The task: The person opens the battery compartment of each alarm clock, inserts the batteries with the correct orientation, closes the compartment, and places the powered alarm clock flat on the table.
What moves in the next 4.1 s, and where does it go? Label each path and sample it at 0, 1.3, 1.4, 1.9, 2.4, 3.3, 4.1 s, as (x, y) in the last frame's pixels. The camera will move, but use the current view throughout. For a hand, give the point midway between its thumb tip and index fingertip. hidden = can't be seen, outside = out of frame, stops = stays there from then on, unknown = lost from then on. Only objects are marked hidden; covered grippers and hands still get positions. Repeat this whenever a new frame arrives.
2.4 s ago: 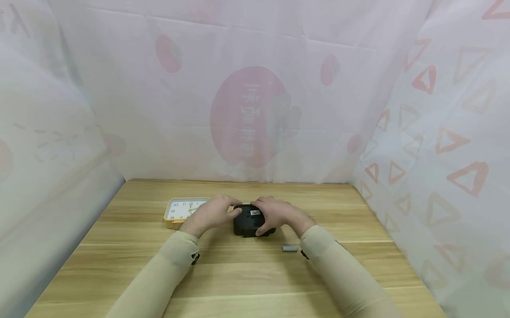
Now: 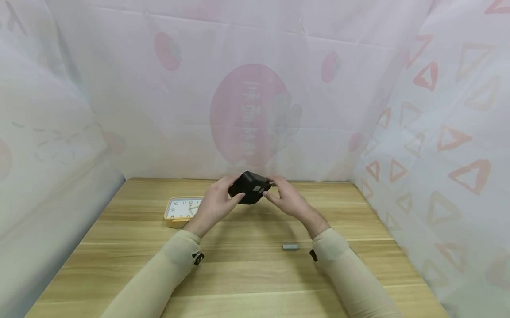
black alarm clock: (250, 187) (249, 189) (249, 189) (249, 192) (253, 197) (252, 210) (248, 194)
left hand: (237, 183) (243, 196) (243, 196) (245, 202) (242, 203) (238, 203) (234, 189)

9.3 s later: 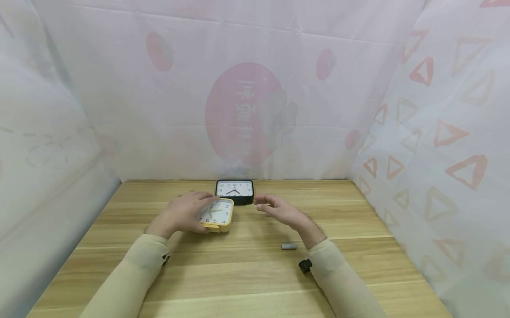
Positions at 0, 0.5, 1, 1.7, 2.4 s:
yellow alarm clock: (214, 215) (227, 214) (237, 219) (242, 210) (242, 204)
left hand: (208, 213) (221, 212) (232, 216) (231, 202) (217, 197)
right hand: (249, 202) (248, 203) (245, 207) (252, 197) (254, 193)

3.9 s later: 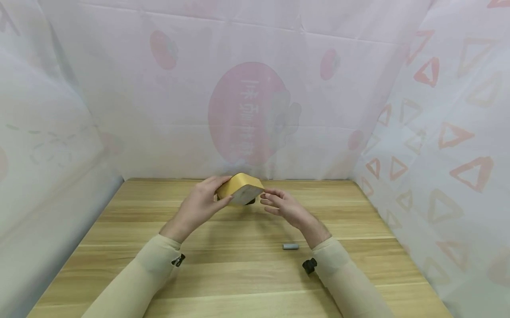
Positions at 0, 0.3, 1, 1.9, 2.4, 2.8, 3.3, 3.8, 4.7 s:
yellow alarm clock: (241, 189) (241, 186) (243, 192) (246, 196) (250, 201) (251, 208) (246, 220) (247, 222) (247, 217)
left hand: (226, 188) (229, 189) (234, 197) (243, 209) (236, 211) (230, 206) (233, 213) stops
right hand: (258, 192) (259, 191) (253, 191) (253, 196) (257, 197) (259, 200) (254, 207) (252, 206) (257, 200)

